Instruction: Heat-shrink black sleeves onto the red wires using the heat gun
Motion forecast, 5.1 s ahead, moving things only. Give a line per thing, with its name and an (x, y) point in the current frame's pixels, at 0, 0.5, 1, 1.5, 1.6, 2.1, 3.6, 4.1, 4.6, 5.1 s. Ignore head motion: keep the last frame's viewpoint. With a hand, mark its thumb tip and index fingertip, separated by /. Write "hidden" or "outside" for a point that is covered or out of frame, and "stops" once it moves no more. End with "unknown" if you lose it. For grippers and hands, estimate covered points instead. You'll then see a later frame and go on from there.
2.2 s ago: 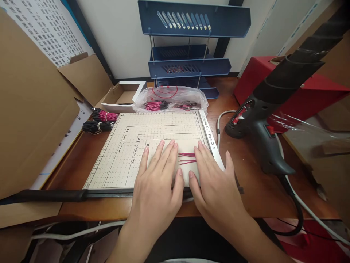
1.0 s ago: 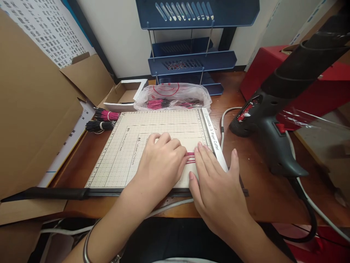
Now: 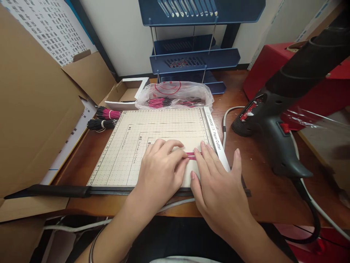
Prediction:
bunch of red wires with black sleeves: (191, 156) (194, 156) (195, 156) (196, 155) (196, 156) (196, 156) (200, 157) (200, 156) (204, 155) (204, 157)
left hand: (185, 158)/(186, 160) (185, 157)/(188, 153) (188, 172)/(188, 153) (188, 173)/(190, 155) (189, 172)/(189, 156) (187, 173)/(187, 156) (220, 202)/(198, 156) (232, 212)/(198, 157) (238, 200)/(203, 152) (232, 188)/(203, 152)
right hand: (195, 172)/(194, 151) (194, 172)/(190, 152) (194, 172)/(189, 151) (194, 172)/(189, 152) (194, 173)/(189, 152) (194, 172)/(189, 152) (220, 151)/(211, 148) (209, 152)/(205, 156) (208, 152)/(204, 155) (210, 161)/(203, 160)

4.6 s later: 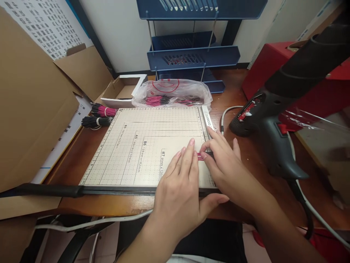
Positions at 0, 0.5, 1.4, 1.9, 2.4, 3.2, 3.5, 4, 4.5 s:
bunch of red wires with black sleeves: (200, 156) (199, 157) (200, 157) (200, 157) (201, 156) (194, 156) (194, 156) (195, 157) (192, 157)
left hand: (233, 202)/(199, 152) (227, 189)/(199, 152) (226, 188)/(196, 151) (214, 181)/(197, 152) (208, 178)/(201, 153) (207, 175)/(205, 153) (208, 174)/(206, 152) (209, 173)/(202, 149) (210, 173)/(204, 152)
right hand: (204, 152)/(201, 155) (206, 162)/(199, 160) unknown

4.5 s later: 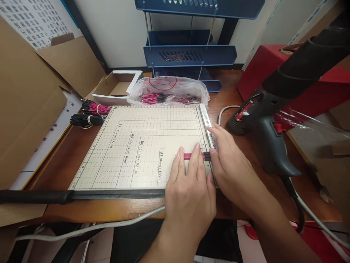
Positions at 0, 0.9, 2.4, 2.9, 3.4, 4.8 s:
right hand: (215, 148)/(207, 129) (212, 148)/(209, 130) (211, 148)/(208, 132) (216, 153)/(211, 132) (213, 158)/(207, 135) (211, 153)/(209, 134)

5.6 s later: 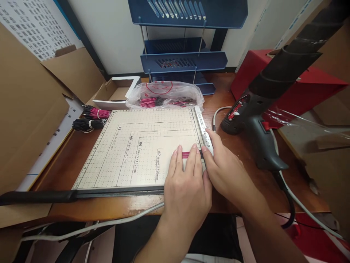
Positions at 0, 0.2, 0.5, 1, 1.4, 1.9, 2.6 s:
black heat gun: (267, 91) (267, 91) (267, 91) (267, 91) (267, 91) (271, 88) (281, 81)
left hand: (206, 171)/(202, 149) (204, 170)/(202, 148) (206, 171)/(198, 146) (207, 170)/(199, 148) (207, 171)/(199, 147) (196, 169)/(193, 147) (164, 148)/(158, 162)
right hand: (207, 147)/(205, 131) (205, 145)/(202, 132) (206, 143)/(203, 129) (208, 142)/(207, 129) (239, 150)/(245, 131) (257, 143)/(268, 122) (286, 91)/(230, 94)

